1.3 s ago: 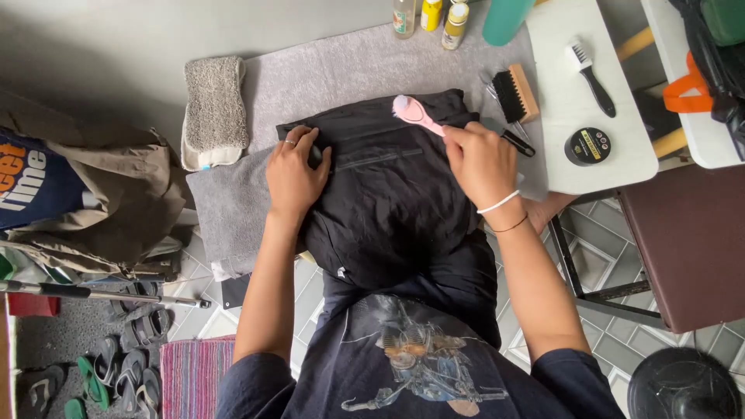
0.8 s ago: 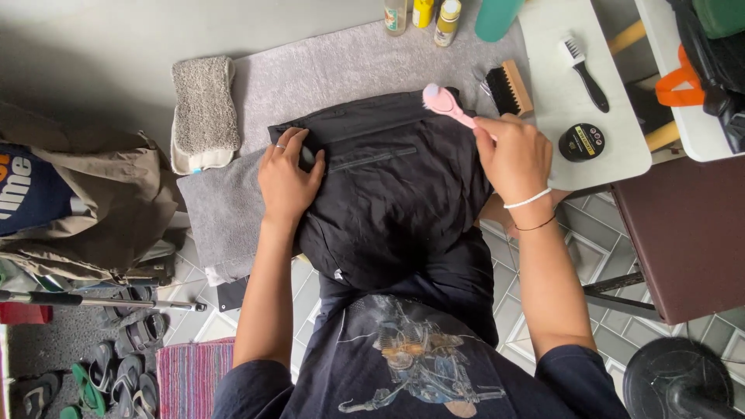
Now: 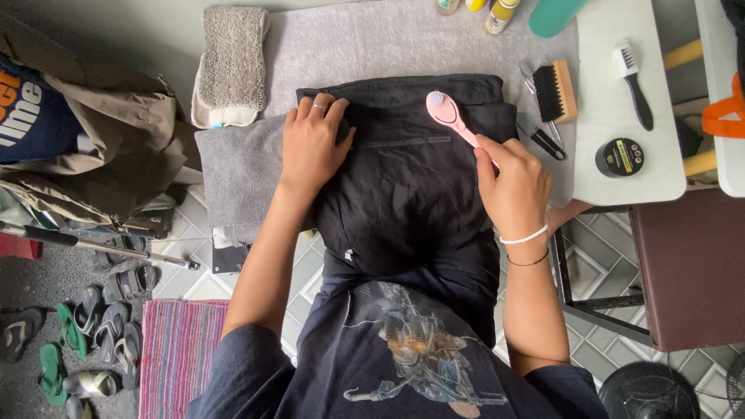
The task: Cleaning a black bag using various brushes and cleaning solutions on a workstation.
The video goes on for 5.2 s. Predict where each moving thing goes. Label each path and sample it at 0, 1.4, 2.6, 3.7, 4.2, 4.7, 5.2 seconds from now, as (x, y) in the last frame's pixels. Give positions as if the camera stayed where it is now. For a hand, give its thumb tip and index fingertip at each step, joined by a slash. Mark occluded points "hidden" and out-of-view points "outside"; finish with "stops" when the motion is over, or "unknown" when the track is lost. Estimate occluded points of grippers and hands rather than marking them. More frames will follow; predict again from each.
pink long-handled brush: (462, 130) (430, 134) (423, 163) (417, 159) (484, 152) (379, 167) (459, 162)
round dark gray sponge pad: (340, 129) (317, 102) (323, 103) (326, 158) stops
left hand: (347, 130)/(343, 104) (317, 101)/(317, 88) (323, 104)/(321, 87) (344, 155)/(338, 136) (343, 159)/(339, 139) (356, 161)/(340, 138) (355, 162)/(340, 137)
right hand: (481, 150)/(477, 137) (449, 148)/(443, 137) (443, 174)/(437, 165) (439, 179)/(433, 167) (500, 171)/(500, 162) (398, 187)/(393, 205) (470, 186)/(461, 197)

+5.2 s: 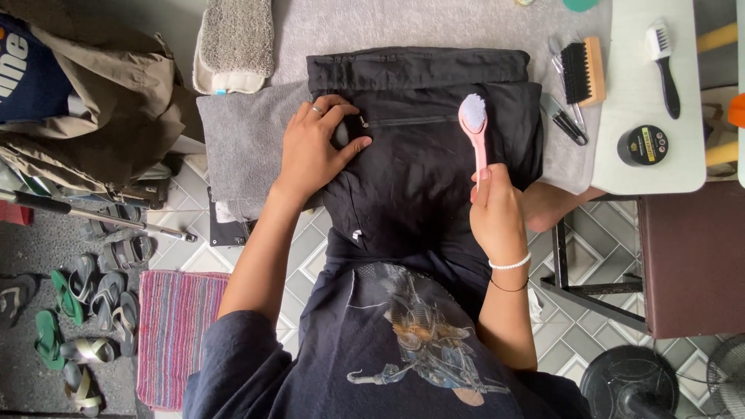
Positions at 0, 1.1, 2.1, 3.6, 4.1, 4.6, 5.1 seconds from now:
pink long-handled brush: (478, 144) (518, 76) (437, 121) (435, 106) (426, 86) (422, 92) (423, 98)
right hand: (489, 170)/(477, 182) (458, 78)/(468, 80) (371, 115)/(375, 114) (383, 110)/(388, 114) (392, 108)/(396, 110) stops

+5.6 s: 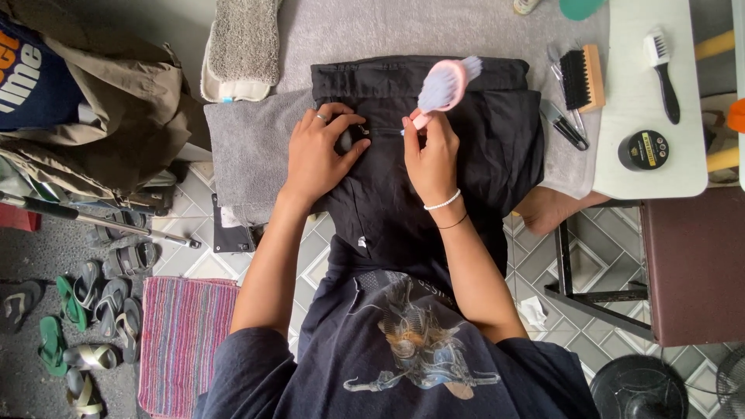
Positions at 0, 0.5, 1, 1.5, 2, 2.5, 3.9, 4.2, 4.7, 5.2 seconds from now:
pink long-handled brush: (431, 107) (448, 114) (480, 99) (508, 91) (526, 92) (531, 93) (479, 71) (411, 145) (435, 165) (471, 169)
right hand: (407, 117)/(411, 122) (418, 118)/(422, 122) (431, 113)/(438, 120) (457, 112)/(464, 114) (478, 111)/(484, 114) (474, 114)/(480, 114) (463, 118)/(450, 115) (441, 178)/(435, 179) (460, 198)/(455, 211) (493, 204)/(485, 218)

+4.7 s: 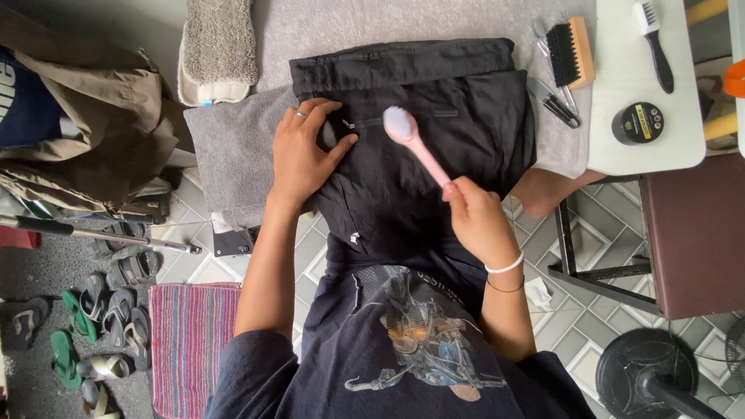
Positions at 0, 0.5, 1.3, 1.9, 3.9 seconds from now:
pink long-handled brush: (424, 155) (461, 157) (550, 196) (614, 259) hidden
black fabric bag: (410, 145) (409, 144) (422, 133) (434, 147) (440, 137)
round dark gray sponge pad: (325, 136) (326, 134) (516, 175) (508, 215) hidden
left hand: (355, 136)/(337, 108) (354, 136)/(338, 109) (506, 171)/(545, 159) (491, 215)/(541, 199) unknown
right hand: (451, 187)/(448, 201) (486, 190)/(479, 205) (483, 209)/(499, 216) (522, 220)/(541, 245) outside

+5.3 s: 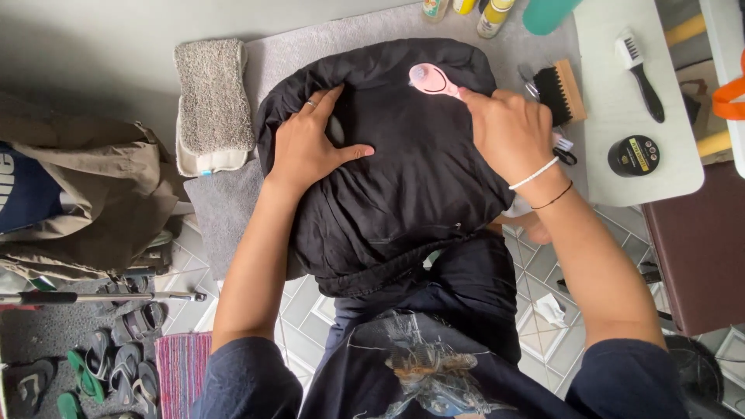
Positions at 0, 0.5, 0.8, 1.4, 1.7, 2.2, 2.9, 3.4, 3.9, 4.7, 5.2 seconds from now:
pink long-handled brush: (459, 92) (428, 142) (490, 92) (458, 113) (428, 103) (419, 106) stops
round dark gray sponge pad: (333, 129) (332, 129) (332, 128) (334, 132) (346, 145) (364, 166) (232, 147) (189, 85) (212, 84) (199, 73) (215, 78)
fuzzy beige cleaning mitt: (214, 102) (214, 102) (214, 102) (214, 102) (214, 102) (214, 102) (214, 102) (214, 102) (214, 102) (218, 88) (219, 92)
left hand: (372, 154)/(341, 87) (370, 157)/(340, 87) (371, 158)/(342, 89) (368, 149)/(345, 99) (394, 149)/(395, 105) (366, 191)/(393, 169) (231, 167)/(233, 132) (186, 115)/(186, 75) (224, 108)/(202, 77) (231, 92)/(180, 77) (255, 105)/(185, 72)
right hand: (476, 107)/(460, 100) (455, 152)/(435, 144) (508, 116)/(489, 107) (483, 132)/(465, 116) (445, 124)/(435, 106) (434, 130)/(425, 109) stops

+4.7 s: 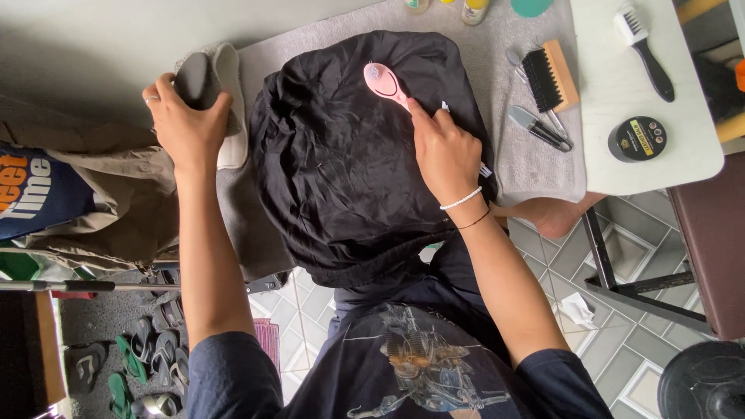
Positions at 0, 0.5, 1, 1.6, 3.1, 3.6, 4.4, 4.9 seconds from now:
pink long-handled brush: (403, 100) (404, 101) (402, 99) (405, 99) (400, 102) (398, 106) (384, 145) (417, 107)
round dark gray sponge pad: (196, 80) (212, 85) (212, 84) hidden (213, 91) stops
wooden brush with black bristles: (549, 77) (549, 77) (549, 77) (549, 77) (320, 119) (280, 110) (280, 105) (305, 128)
left hand: (225, 96)/(179, 85) (249, 108)/(184, 81) (243, 93)/(184, 86) (309, 30)/outside (336, 120)/(310, 116) (304, 105)/(276, 106) (305, 108)/(274, 105) (341, 151)/(312, 110)
right hand: (421, 119)/(411, 100) (420, 118)/(411, 99) (420, 118)/(411, 100) (422, 118)/(412, 99) (418, 120)/(408, 103) (415, 121)/(404, 103) (398, 151)/(386, 144) (437, 116)/(421, 110)

